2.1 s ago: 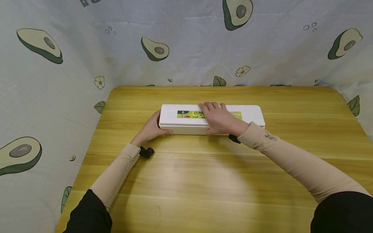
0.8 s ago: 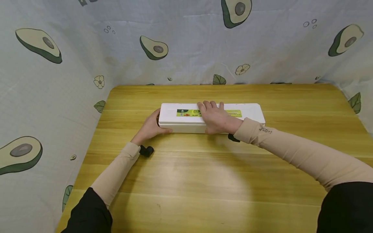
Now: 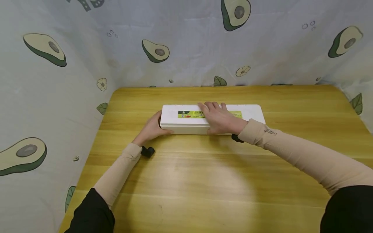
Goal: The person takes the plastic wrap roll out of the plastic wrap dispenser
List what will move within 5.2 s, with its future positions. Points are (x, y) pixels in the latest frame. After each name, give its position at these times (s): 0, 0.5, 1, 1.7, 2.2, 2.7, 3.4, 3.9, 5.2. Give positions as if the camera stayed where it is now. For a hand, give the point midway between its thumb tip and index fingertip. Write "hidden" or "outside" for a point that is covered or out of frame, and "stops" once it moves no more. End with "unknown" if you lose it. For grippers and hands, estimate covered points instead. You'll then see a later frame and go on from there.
white dispenser lid with green label: (212, 115) (212, 115) (213, 115) (213, 111) (213, 112) (213, 112) (212, 112) (212, 109) (236, 103)
right hand: (209, 118) (209, 118) (208, 119) (209, 114) (209, 114) (210, 114) (209, 115) (209, 112) (235, 104)

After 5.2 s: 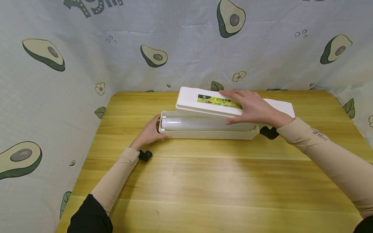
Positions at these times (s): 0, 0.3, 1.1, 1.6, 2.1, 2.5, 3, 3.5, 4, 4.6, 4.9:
white dispenser lid with green label: (233, 106) (242, 105) (262, 106) (277, 108) (291, 113) (300, 115) (307, 117) (316, 122) (319, 128) (318, 133) (316, 134)
right hand: (231, 108) (240, 106) (259, 107) (273, 108) (288, 110) (295, 111) (302, 113) (310, 115) (315, 120) (314, 125) (312, 126)

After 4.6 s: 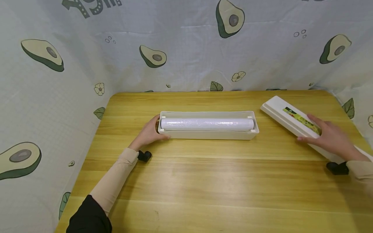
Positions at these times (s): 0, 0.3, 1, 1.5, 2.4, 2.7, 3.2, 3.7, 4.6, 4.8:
right hand: (313, 125) (312, 127) (311, 128) (312, 120) (289, 114) (280, 114) (263, 114) (242, 115) (223, 118) (220, 119)

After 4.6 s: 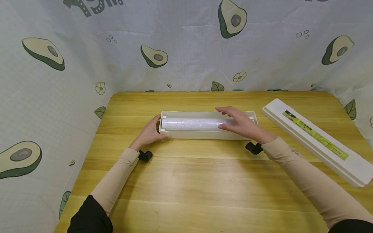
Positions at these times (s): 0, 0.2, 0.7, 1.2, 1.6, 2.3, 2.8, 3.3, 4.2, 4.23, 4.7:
plastic wrap roll: (208, 124) (208, 124) (208, 124) (208, 124) (208, 124) (209, 124) (208, 123) (210, 120) (215, 116) (215, 116) (224, 114)
right hand: (225, 118) (222, 119) (216, 120) (214, 123) (212, 124) (212, 124) (212, 124) (214, 121) (219, 116) (220, 115) (228, 114)

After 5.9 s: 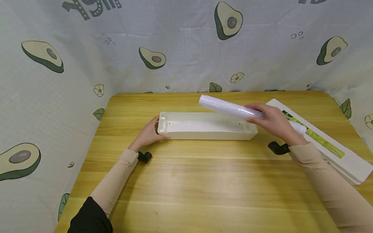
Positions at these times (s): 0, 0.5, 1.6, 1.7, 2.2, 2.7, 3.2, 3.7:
plastic wrap roll: (251, 115) (263, 116) (280, 120) (280, 120) (279, 127) (278, 131) stops
right hand: (254, 113) (265, 113) (283, 115) (284, 116) (283, 121) (282, 126) stops

